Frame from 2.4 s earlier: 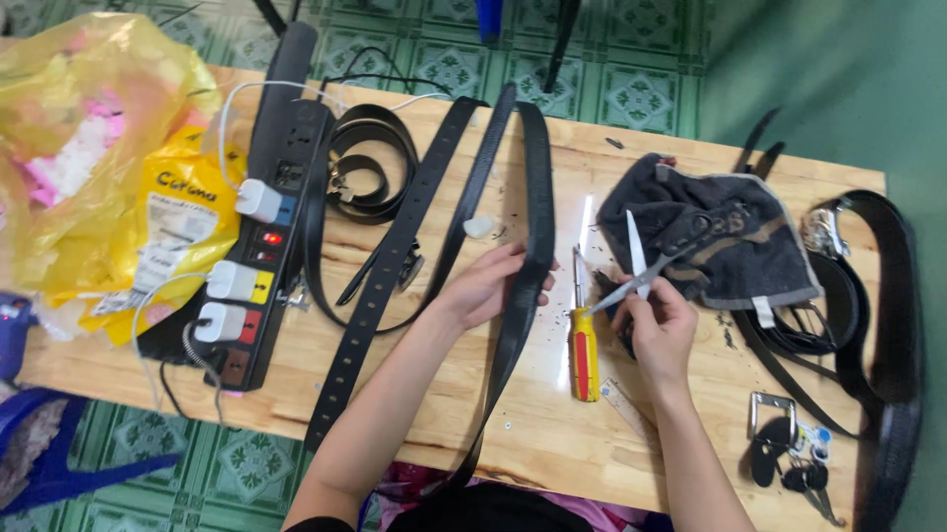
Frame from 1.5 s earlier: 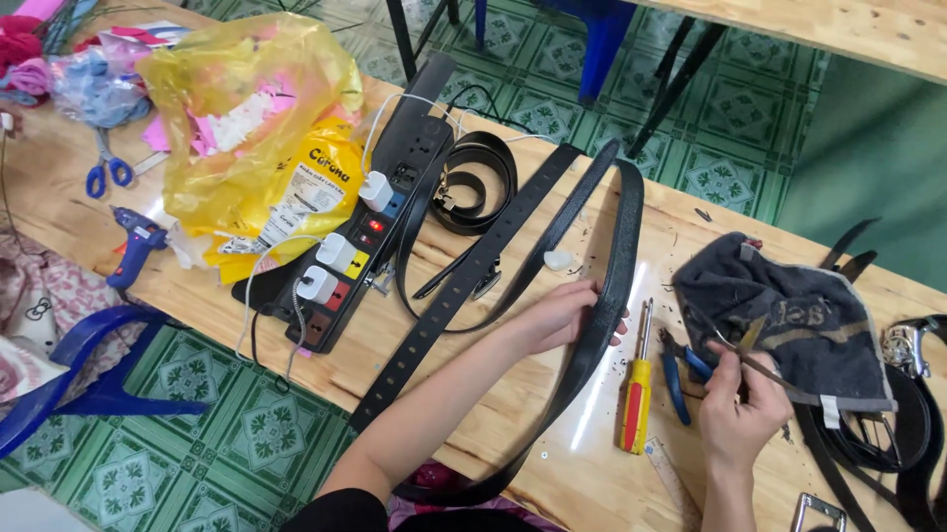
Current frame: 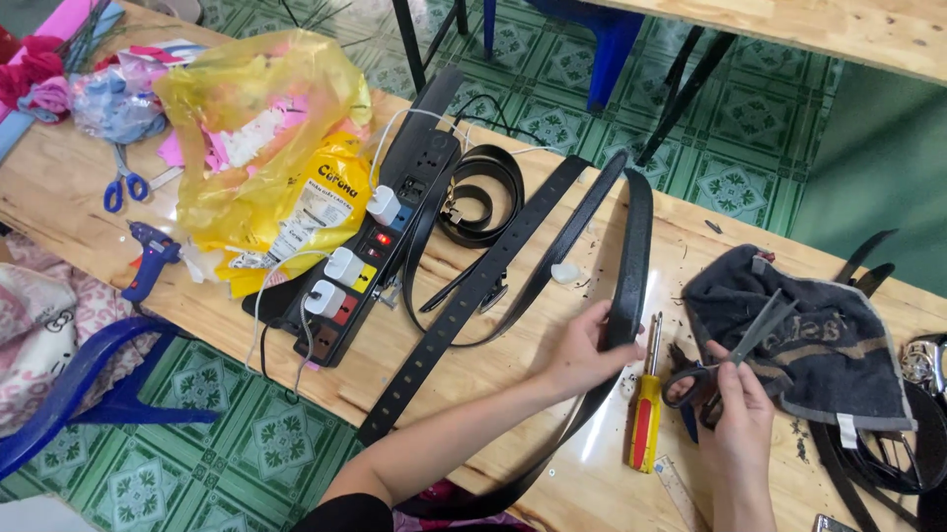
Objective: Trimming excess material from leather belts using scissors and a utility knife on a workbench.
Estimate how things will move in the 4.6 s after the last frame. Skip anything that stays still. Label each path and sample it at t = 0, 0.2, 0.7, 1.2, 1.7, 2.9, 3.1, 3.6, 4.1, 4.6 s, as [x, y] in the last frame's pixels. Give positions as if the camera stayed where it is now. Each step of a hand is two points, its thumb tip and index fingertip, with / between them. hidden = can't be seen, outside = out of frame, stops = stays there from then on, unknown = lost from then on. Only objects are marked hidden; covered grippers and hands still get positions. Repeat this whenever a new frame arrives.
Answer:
long black leather belt strap: [623, 328] [617, 338] [625, 340] [639, 345] [625, 328] [604, 321] stops
black-handled scissors: [732, 359] [747, 361] [786, 364] [761, 360] [686, 347] [678, 351] [679, 349] [677, 350] [684, 347] [683, 384]
left hand: [644, 353]/[640, 323] [630, 350]/[609, 276] [629, 330]/[642, 316] [648, 338]/[662, 316] [629, 322]/[646, 302] [623, 298]/[630, 272] [622, 299]/[629, 273] [622, 298]/[629, 273] [620, 296]/[632, 276] [615, 301]/[621, 291]
right hand: [727, 364]/[711, 343] [741, 367]/[730, 341] [782, 404]/[783, 339] [724, 369]/[765, 345] [686, 377]/[703, 349] [680, 383]/[691, 354] [678, 385]/[691, 354] [675, 389]/[690, 353] [682, 387]/[700, 350] [687, 414]/[674, 375]

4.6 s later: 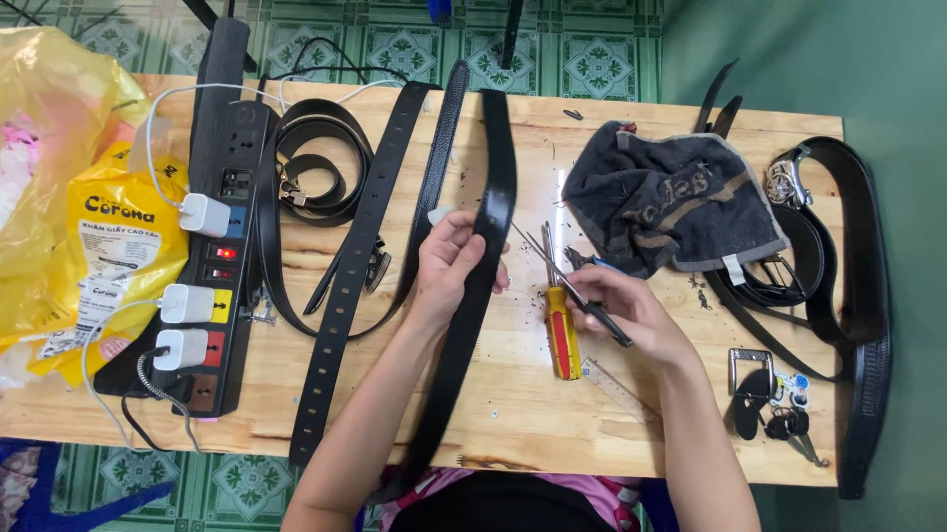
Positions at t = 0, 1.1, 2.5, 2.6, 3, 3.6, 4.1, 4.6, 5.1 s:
black-handled scissors: [573, 291] [579, 296] [553, 282] [557, 281] [558, 281] [558, 285] stops
left hand: [480, 236]/[485, 222] [494, 251]/[504, 248] [498, 243]/[489, 245] [496, 244]/[486, 244] [495, 251]/[493, 249] [496, 247]/[494, 248] [496, 251]/[488, 247] [499, 251]/[492, 251] [492, 255]/[487, 264]

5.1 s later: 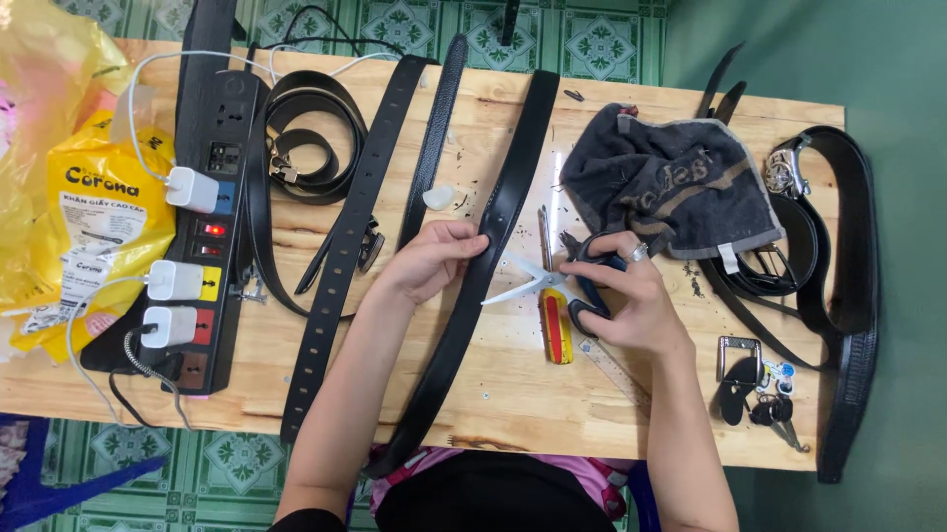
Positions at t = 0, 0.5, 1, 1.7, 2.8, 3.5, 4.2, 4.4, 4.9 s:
right hand: [576, 302]/[566, 269] [562, 311]/[561, 272] [558, 314]/[562, 271] [560, 314]/[565, 271] [560, 317]/[565, 272] [555, 310]/[556, 268] [550, 317]/[555, 273] [540, 324]/[550, 276] [539, 333]/[548, 275]

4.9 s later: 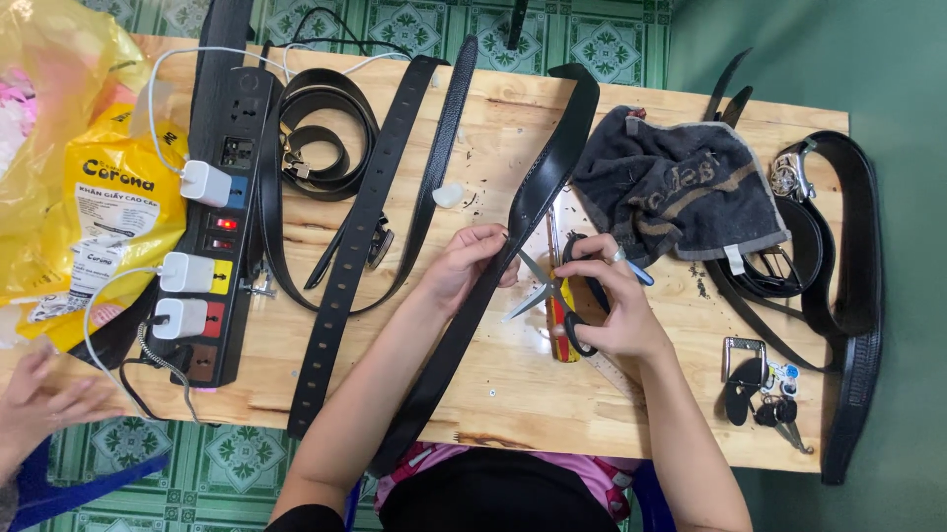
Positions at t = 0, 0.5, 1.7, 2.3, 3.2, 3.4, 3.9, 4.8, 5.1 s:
long black leather belt strap: [500, 263] [500, 262] [487, 255] [479, 259] [480, 259] [476, 259] stops
black-handled scissors: [558, 287] [558, 284] [578, 252] [571, 248] [572, 244] [567, 244] [559, 249] stops
left hand: [508, 238]/[510, 248] [506, 236]/[511, 243] [492, 210]/[497, 214] [505, 240]/[502, 199] [505, 234]/[498, 192] [502, 229]/[494, 189] [496, 224]/[488, 181] [489, 222]/[482, 180] [488, 223]/[482, 181]
right hand: [550, 330]/[559, 273] [551, 329]/[561, 271] [581, 284]/[593, 247] [583, 277]/[585, 247] [582, 270]/[586, 243] [577, 270]/[579, 244] [569, 276]/[569, 246] [561, 282]/[565, 248] [560, 280]/[565, 246]

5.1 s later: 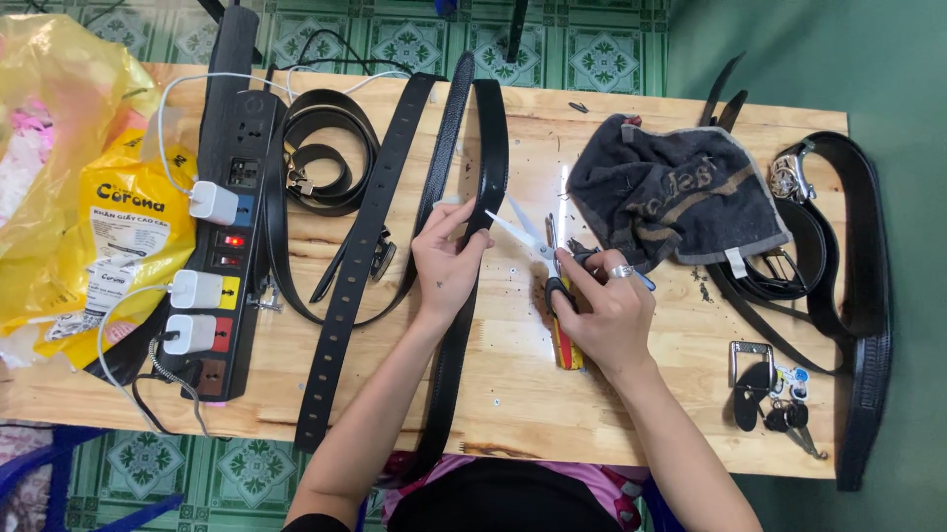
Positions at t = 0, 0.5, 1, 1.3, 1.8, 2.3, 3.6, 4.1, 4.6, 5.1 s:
long black leather belt strap: [471, 263] [472, 262] [478, 260] [474, 261] [465, 263] [465, 264] [497, 286] stops
black-handled scissors: [549, 256] [547, 263] [542, 260] [537, 261] [536, 262] [543, 263] [571, 296] [592, 293] [572, 286] [571, 282]
left hand: [485, 232]/[478, 190] [483, 235]/[480, 197] [485, 219]/[481, 198] [477, 214]/[476, 198] [467, 211]/[466, 197] [468, 210]/[465, 197] [502, 234]/[495, 207] [494, 229]/[484, 198] [498, 235]/[486, 200] [498, 238]/[501, 212]
right hand: [558, 286]/[561, 252] [553, 301]/[558, 261] [548, 292]/[555, 262] [549, 293]/[547, 266] [555, 282]/[542, 267] [562, 281]/[551, 261] [612, 335]/[587, 302] [620, 316]/[608, 298] [600, 318]/[589, 293] [621, 304]/[597, 292]

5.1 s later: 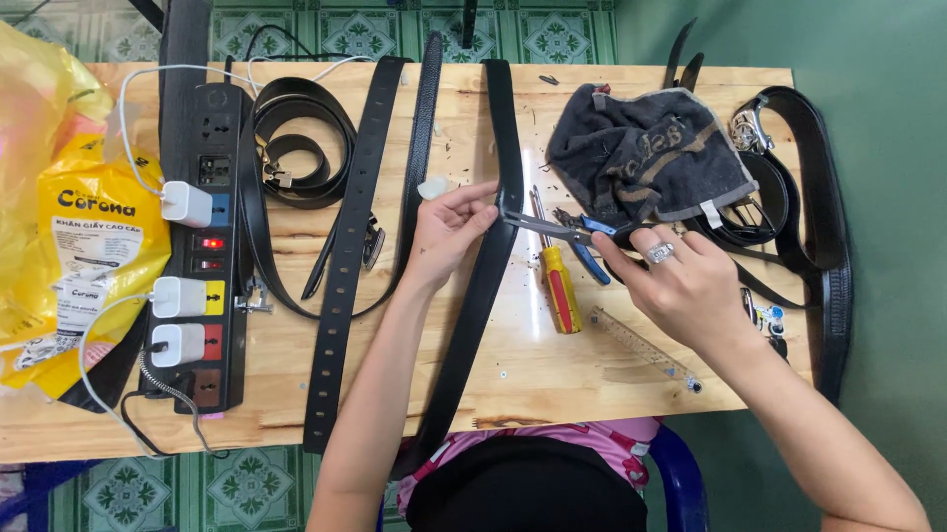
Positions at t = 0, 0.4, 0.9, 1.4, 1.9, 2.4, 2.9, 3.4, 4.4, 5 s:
long black leather belt strap: [496, 251] [497, 244] [504, 236] [509, 230] [524, 228] [519, 231] [520, 231] [521, 234] [525, 231] [543, 231]
black-handled scissors: [580, 236] [632, 185] [671, 155] stops
blue-handled cutting pliers: [586, 238] [586, 238] [586, 238] [586, 238] [586, 238] [586, 238] [589, 230] [616, 218] [581, 243] [576, 266]
left hand: [497, 207]/[497, 181] [510, 220]/[503, 188] [510, 213]/[512, 193] [501, 208]/[510, 194] [529, 236]/[534, 192] [519, 237]/[524, 194] [525, 234]/[523, 206] [520, 230]/[519, 210] [527, 224]/[526, 209] [551, 219]/[558, 206]
right hand: [630, 252]/[605, 244] [643, 217]/[645, 186] [678, 181]/[682, 160] [679, 187]/[678, 174] [657, 187]/[651, 182] [653, 188]/[647, 186] [594, 256]/[617, 241] [645, 222]/[606, 179] [594, 226]/[577, 235] [598, 233]/[547, 266]

